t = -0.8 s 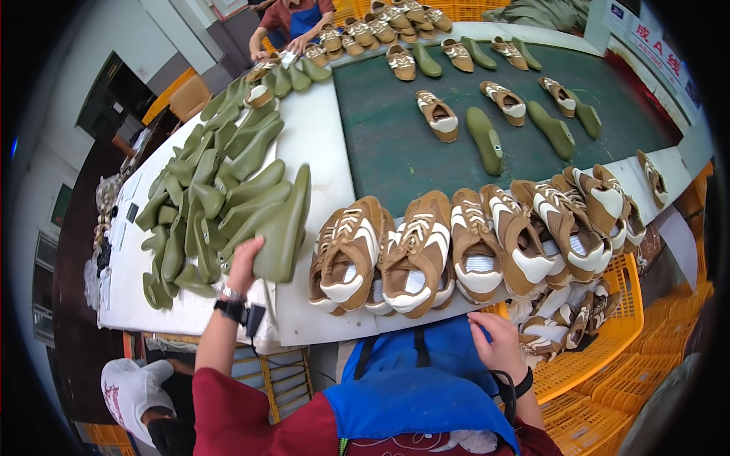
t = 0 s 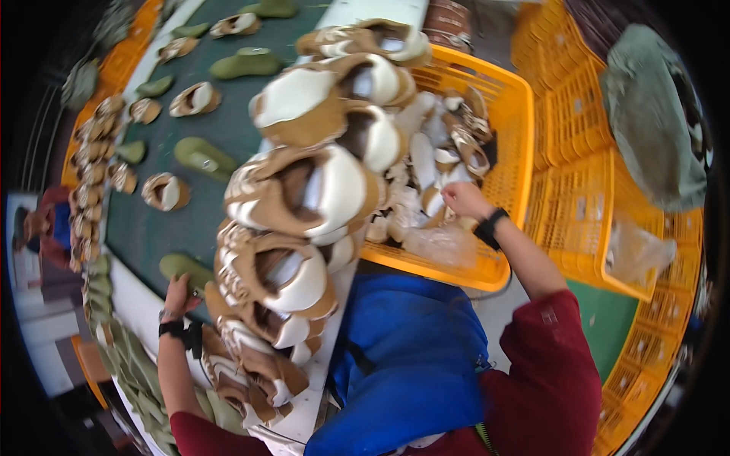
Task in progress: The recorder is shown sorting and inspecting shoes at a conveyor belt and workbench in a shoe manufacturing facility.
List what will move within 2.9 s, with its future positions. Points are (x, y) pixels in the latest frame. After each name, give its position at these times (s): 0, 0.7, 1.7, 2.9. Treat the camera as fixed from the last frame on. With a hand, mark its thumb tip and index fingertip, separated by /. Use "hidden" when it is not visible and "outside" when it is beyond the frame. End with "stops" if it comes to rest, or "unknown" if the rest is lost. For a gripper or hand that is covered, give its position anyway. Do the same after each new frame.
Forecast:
brown and white sneaker: hidden (440, 107) (462, 158) (108, 354)
left hand: (187, 273)/(187, 272) (187, 416)/(180, 411) (209, 428)/(200, 421) (128, 384)/(139, 371)
right hand: (446, 197)/(445, 197) (430, 114)/(432, 96) (472, 181)/(484, 148) (389, 347)/(371, 328)

